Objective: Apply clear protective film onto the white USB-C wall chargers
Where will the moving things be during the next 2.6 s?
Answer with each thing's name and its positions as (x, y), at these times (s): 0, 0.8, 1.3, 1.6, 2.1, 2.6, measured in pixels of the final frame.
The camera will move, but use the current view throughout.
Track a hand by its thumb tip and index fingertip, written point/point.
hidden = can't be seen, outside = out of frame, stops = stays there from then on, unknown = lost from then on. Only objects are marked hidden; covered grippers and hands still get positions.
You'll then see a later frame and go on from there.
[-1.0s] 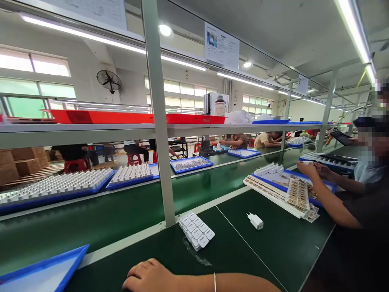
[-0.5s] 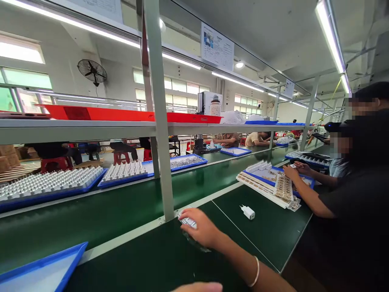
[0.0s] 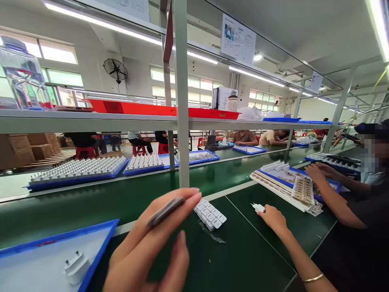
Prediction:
white USB-C wall charger: (260, 209) (193, 204) (187, 203) (193, 210) (197, 212) (193, 210)
small translucent protective film sheet: (165, 213) (190, 188) (183, 183) (193, 191) stops
left hand: (178, 222)/(195, 190) (200, 200)/(204, 183) (201, 200)/(197, 182) (204, 211)/(206, 205) (209, 215)/(209, 209) (207, 215)/(205, 207)
right hand: (259, 210)/(263, 214) (201, 212)/(193, 198) (196, 210)/(194, 198) (201, 189)/(201, 189) (198, 191)/(199, 195) (200, 190)/(203, 192)

